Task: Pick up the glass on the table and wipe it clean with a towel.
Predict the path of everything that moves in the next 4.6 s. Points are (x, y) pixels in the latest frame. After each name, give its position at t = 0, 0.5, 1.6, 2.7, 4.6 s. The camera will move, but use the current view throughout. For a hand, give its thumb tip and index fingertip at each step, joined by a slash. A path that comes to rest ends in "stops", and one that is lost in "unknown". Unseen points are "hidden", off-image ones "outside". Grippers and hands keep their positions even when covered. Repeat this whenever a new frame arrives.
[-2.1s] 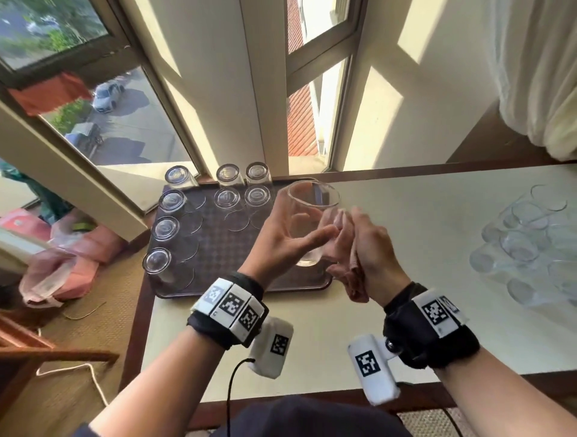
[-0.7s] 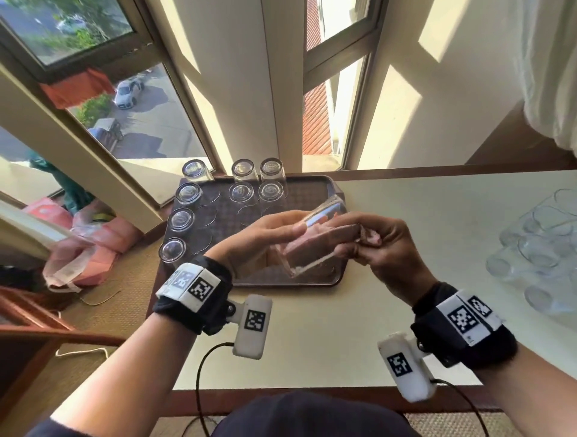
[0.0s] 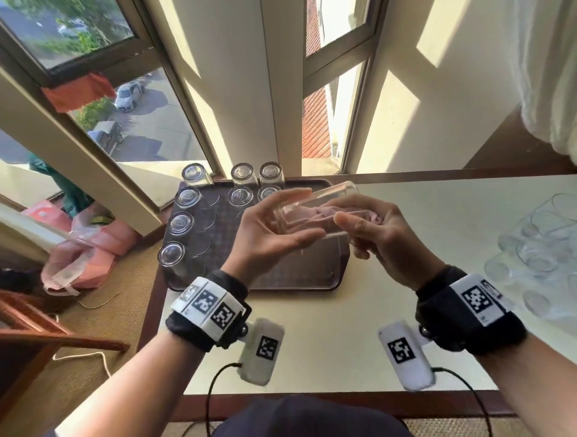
clear drinking glass: (317, 212) (315, 213) (305, 215) (297, 216) hidden
pink towel: (326, 219) (321, 220) (318, 222) (308, 223) hidden
left hand: (321, 234)/(307, 192) (315, 240)/(304, 190) (307, 234)/(293, 194) (300, 238)/(288, 198) unknown
right hand: (332, 216)/(324, 208) (338, 216)/(318, 212) (322, 230)/(308, 210) (322, 226)/(311, 204) unknown

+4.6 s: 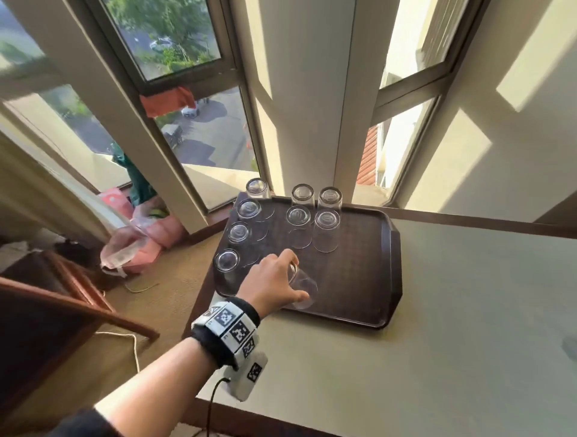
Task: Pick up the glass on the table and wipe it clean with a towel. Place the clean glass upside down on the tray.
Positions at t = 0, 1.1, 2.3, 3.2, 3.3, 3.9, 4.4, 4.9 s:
clear drinking glass: outside outside hidden (385, 269) (382, 266) (395, 251) (396, 253) (395, 260)
pink towel: hidden hidden hidden (407, 252) (390, 285) (400, 267) (410, 258) (420, 254)

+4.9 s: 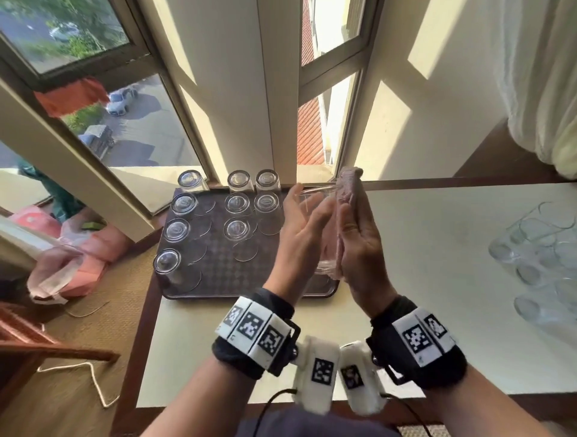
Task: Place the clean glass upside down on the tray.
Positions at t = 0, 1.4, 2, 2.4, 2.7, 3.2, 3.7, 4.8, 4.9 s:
clear drinking glass: (323, 229) (334, 218) (319, 213) (333, 218) (342, 232) (312, 265) (308, 279) (328, 241) (322, 233)
pink towel: (343, 219) (339, 231) (339, 217) (337, 271) (347, 292) (353, 248) (340, 261) (337, 247) (331, 242)
left hand: (337, 200)/(310, 187) (320, 198)/(318, 191) (346, 191)/(326, 184) (349, 224)/(329, 191) (353, 263)/(339, 208) (334, 281)/(330, 243) (329, 297)/(337, 261) (331, 268)/(325, 209) (331, 267)/(311, 203)
right hand: (344, 204)/(346, 173) (362, 196)/(346, 179) (341, 198)/(343, 162) (348, 216)/(316, 214) (335, 232)/(325, 237) (352, 250)/(342, 233) (350, 259)/(359, 247) (338, 259)/(324, 243) (337, 252)/(327, 239)

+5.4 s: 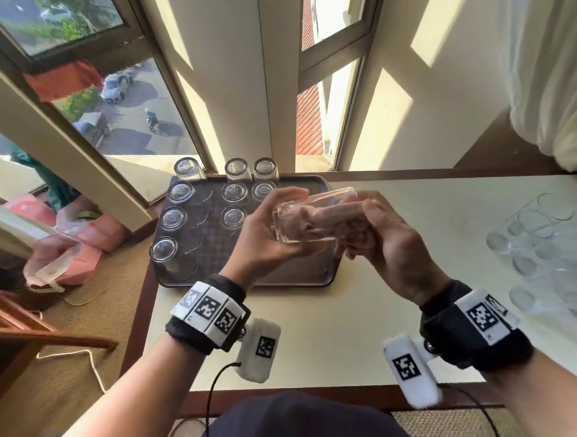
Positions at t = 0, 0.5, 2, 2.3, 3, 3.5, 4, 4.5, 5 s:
clear drinking glass: (316, 216) (322, 215) (318, 213) (322, 211) (314, 220) (317, 223) (308, 214) (268, 268) hidden
pink towel: (330, 222) (327, 223) (324, 223) (316, 220) (311, 224) (319, 229) (313, 224) (327, 280) hidden
left hand: (322, 252)/(305, 194) (326, 240)/(306, 192) (322, 242)/(308, 196) (322, 240)/(303, 182) (319, 248)/(303, 197) (317, 250)/(301, 190) (311, 242)/(294, 196) (272, 287)/(266, 247) unknown
right hand: (367, 206)/(338, 208) (334, 240)/(318, 210) (334, 236)/(323, 218) (341, 225)/(323, 215) (335, 232)/(311, 226) (344, 229)/(317, 226) (339, 229)/(315, 222) (347, 276)/(338, 278) unknown

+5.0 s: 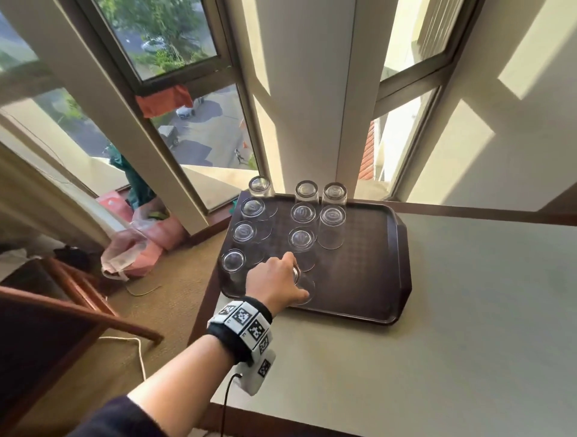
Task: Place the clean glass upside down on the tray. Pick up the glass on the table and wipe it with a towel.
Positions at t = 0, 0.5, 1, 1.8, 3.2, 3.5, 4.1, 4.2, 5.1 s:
clear drinking glass: outside outside outside outside hidden hidden (418, 268) (409, 271) (396, 263)
pink towel: hidden hidden hidden hidden hidden hidden (457, 285) (447, 286) (419, 266)

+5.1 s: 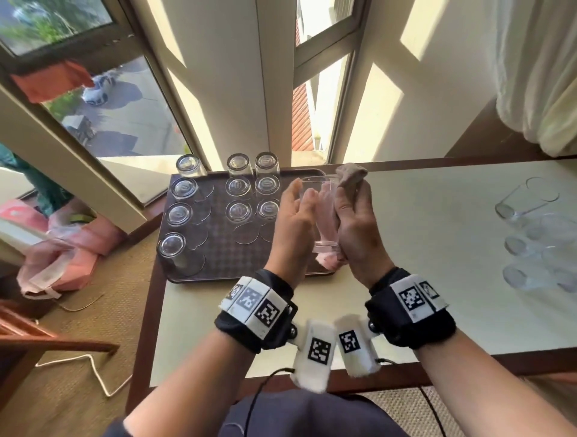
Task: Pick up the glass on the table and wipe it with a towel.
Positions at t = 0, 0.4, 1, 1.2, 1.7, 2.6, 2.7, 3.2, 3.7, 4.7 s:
clear drinking glass: (321, 214) (326, 213) (318, 212) (327, 212) (339, 208) (337, 215) (333, 216) (324, 215) (317, 218) (310, 224)
pink towel: (339, 213) (336, 222) (334, 224) (329, 229) (342, 229) (343, 228) (348, 224) (342, 218) (333, 227) (323, 240)
left hand: (318, 191)/(300, 183) (320, 196)/(322, 184) (330, 187)/(295, 167) (318, 177)/(326, 184) (320, 179)/(333, 182) (319, 187)/(327, 185) (320, 189)/(305, 170) (331, 184)/(319, 176) (328, 197)/(322, 191) (327, 205)/(318, 204)
right hand: (341, 181)/(337, 171) (354, 186)/(334, 178) (336, 184)/(323, 174) (350, 185)/(323, 184) (366, 180)/(338, 177) (366, 182)/(340, 183) (356, 180)/(342, 174) (344, 185)/(335, 168) (344, 186)/(328, 177) (335, 195)/(310, 189)

